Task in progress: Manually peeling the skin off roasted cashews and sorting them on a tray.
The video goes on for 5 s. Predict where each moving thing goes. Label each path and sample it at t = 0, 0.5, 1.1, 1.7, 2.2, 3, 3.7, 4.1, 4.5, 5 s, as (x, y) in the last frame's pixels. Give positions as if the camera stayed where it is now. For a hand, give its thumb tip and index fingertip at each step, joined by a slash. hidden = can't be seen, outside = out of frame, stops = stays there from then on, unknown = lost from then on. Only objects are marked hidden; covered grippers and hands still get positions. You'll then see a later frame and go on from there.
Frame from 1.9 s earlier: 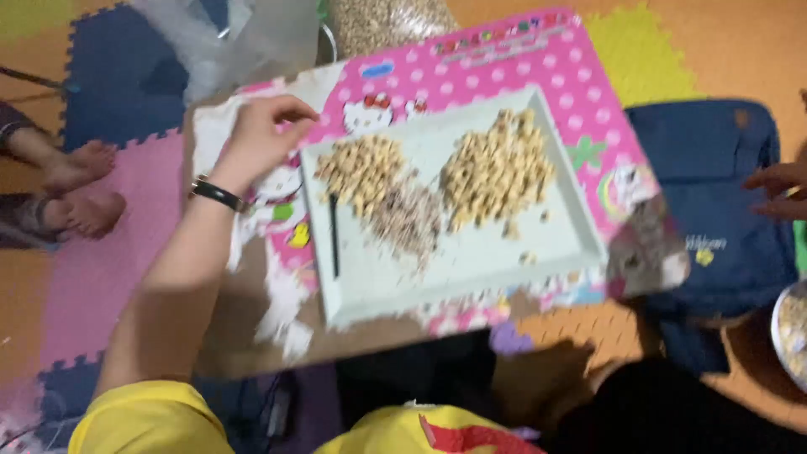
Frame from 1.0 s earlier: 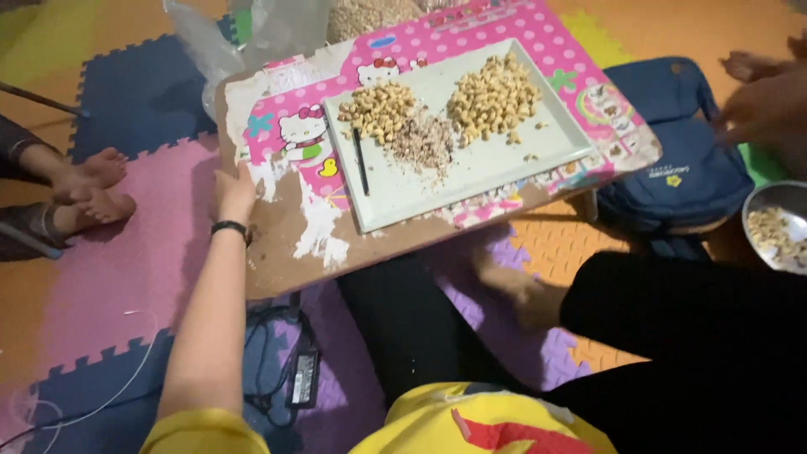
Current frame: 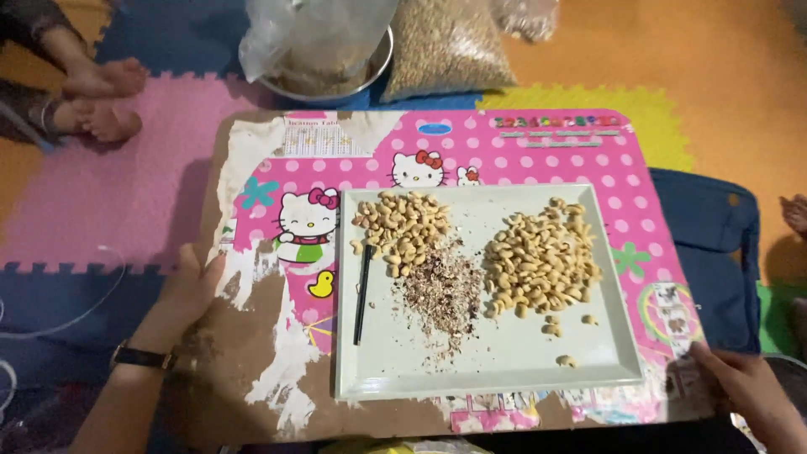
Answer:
pink Hello Kitty lap table: (439, 262) (409, 330) stops
thin black peeling knife: (362, 294) (362, 294) (344, 377) (351, 364) (356, 369) (349, 370) (347, 371) (350, 383) stops
cashew nut: hidden hidden hidden (419, 350) (416, 353) (414, 360) (416, 364) (409, 371) stops
left hand: (218, 264)/(200, 263) (362, 330)/(333, 323) (345, 386)/(328, 386) (377, 373)/(386, 357) (385, 370)/(409, 338) (381, 367)/(409, 346) (381, 366)/(412, 345) (379, 386)/(403, 360) (380, 381)/(407, 364) (380, 384)/(401, 360)
right hand: (700, 347)/(691, 377) (596, 320)/(591, 285) (396, 312)/(388, 300) (426, 369)/(420, 327) (422, 373)/(419, 341) (422, 376)/(418, 349) (420, 378)/(413, 356) (419, 386)/(408, 355) (416, 391)/(411, 367) (414, 393)/(408, 363)

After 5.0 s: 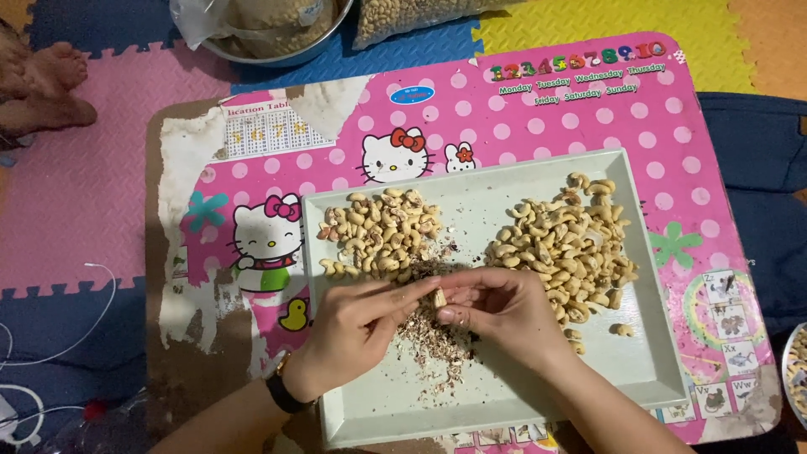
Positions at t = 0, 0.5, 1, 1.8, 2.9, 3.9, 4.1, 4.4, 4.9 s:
left hand: (408, 306)/(434, 280) (406, 312)/(435, 279) (411, 316)/(441, 283) (401, 312)/(444, 294) stops
right hand: (445, 319)/(440, 287) (444, 316)/(448, 290) (438, 322)/(448, 307) (434, 323)/(453, 316) (436, 321)/(451, 313) stops

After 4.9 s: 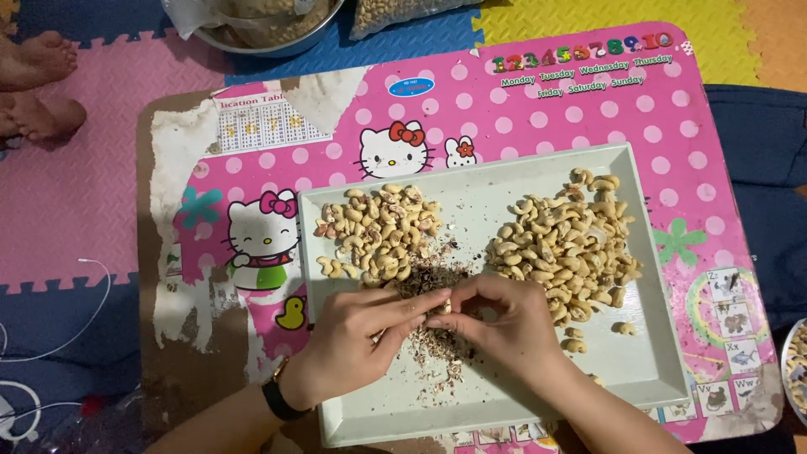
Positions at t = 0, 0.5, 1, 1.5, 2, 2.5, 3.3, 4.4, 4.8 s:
thin black peeling knife: (377, 314) (376, 313) (376, 312) (377, 313) (354, 309) (369, 331) (366, 319) (358, 293) (329, 257)
left hand: (411, 321)/(444, 293) (411, 317)/(447, 295) (401, 316)/(445, 292) (403, 315)/(446, 290) (386, 302)/(415, 271) (393, 326)/(397, 305) (401, 317)/(426, 283) (398, 279)/(422, 255) (358, 230)/(367, 196)
right hand: (436, 322)/(449, 311) (450, 321)/(454, 307) (449, 317)/(458, 310) (453, 317)/(460, 300) (432, 322)/(445, 311) (443, 313)/(418, 327) (456, 300)/(438, 308) (462, 317)/(450, 309) (598, 293)/(585, 262)

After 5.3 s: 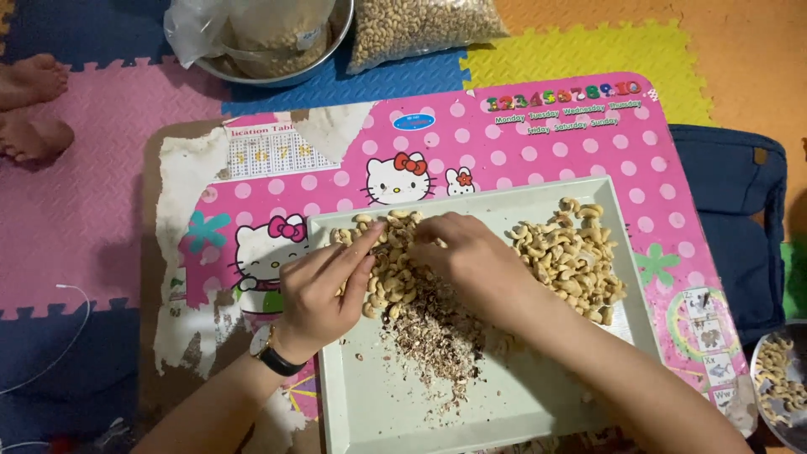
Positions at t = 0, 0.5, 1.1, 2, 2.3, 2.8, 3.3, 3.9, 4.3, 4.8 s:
thin black peeling knife: (340, 280) (358, 296) (387, 305) stops
cashew nut: hidden (428, 267) (451, 294) (450, 304) stops
left hand: (366, 253)/(378, 223) (390, 283)/(403, 252) (423, 304)/(447, 276) (412, 306)/(447, 285) (417, 306)/(444, 286) (422, 308)/(446, 285) (406, 309)/(443, 292) stops
right hand: (428, 259)/(410, 249) (438, 283)/(430, 260) (456, 313)/(452, 284) (451, 320)/(451, 294) (451, 322)/(451, 294) (448, 320)/(449, 293) (448, 325)/(450, 296) stops

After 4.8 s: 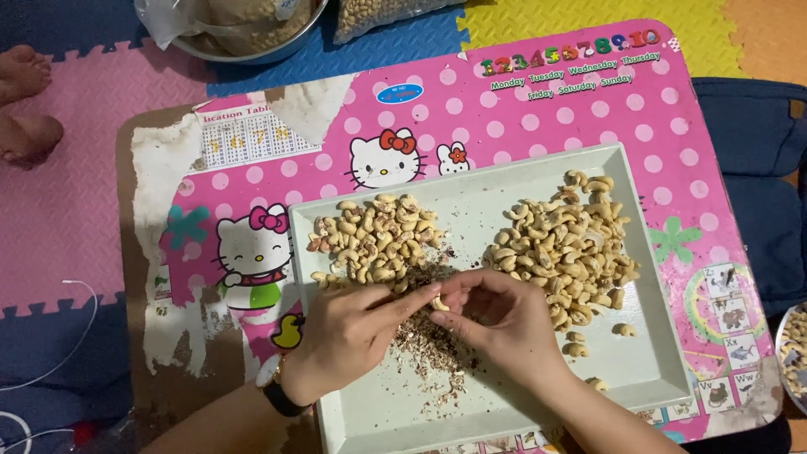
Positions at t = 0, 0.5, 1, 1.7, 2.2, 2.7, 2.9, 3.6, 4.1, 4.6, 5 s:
left hand: (397, 306)/(435, 287) (406, 311)/(432, 277) (397, 305)/(434, 286) (402, 312)/(433, 287) (406, 310)/(433, 290) (400, 310)/(436, 291) (397, 309)/(435, 292) (404, 311)/(437, 289) (405, 313)/(433, 284) (402, 309)/(438, 290) (402, 306)/(420, 269)

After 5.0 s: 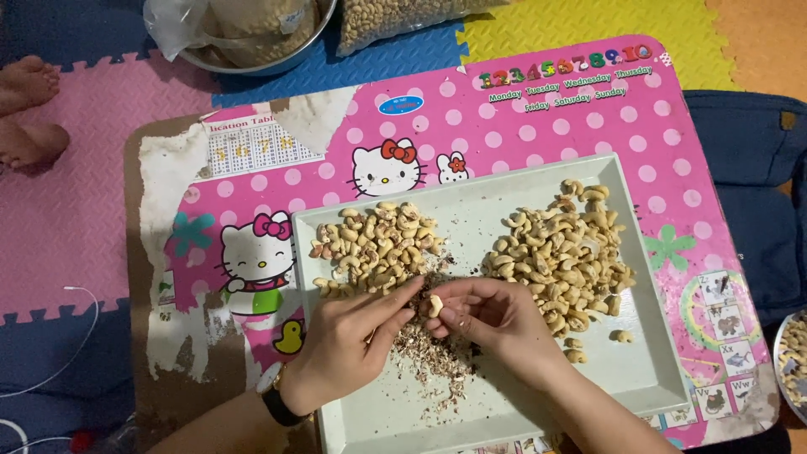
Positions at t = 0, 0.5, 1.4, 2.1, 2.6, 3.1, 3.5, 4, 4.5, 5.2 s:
thin black peeling knife: (369, 320) (378, 315) (372, 316) (365, 322) (380, 334) (375, 328) stops
cashew nut: (434, 305) (451, 306) hidden hidden hidden hidden hidden hidden hidden hidden
cashew nut: hidden hidden hidden (433, 283) (447, 305) (445, 314) (445, 317) (445, 318) (443, 319) (443, 311)
left hand: (401, 312)/(419, 276) (405, 310)/(398, 297) (400, 312)/(400, 289) (395, 319)/(392, 304) (413, 335)/(428, 293) (414, 330)/(440, 299) (409, 327)/(443, 303) (410, 322)/(442, 299) (407, 317)/(439, 299) (408, 325)/(437, 298)
right hand: (444, 318)/(432, 298) (452, 308)/(436, 286) (547, 294)/(531, 258) (444, 294)/(438, 281) (457, 316)/(444, 294) (455, 318)/(447, 302) (452, 319)/(446, 307) (450, 319)/(444, 309) (450, 318)/(441, 307) (450, 329)/(445, 299)

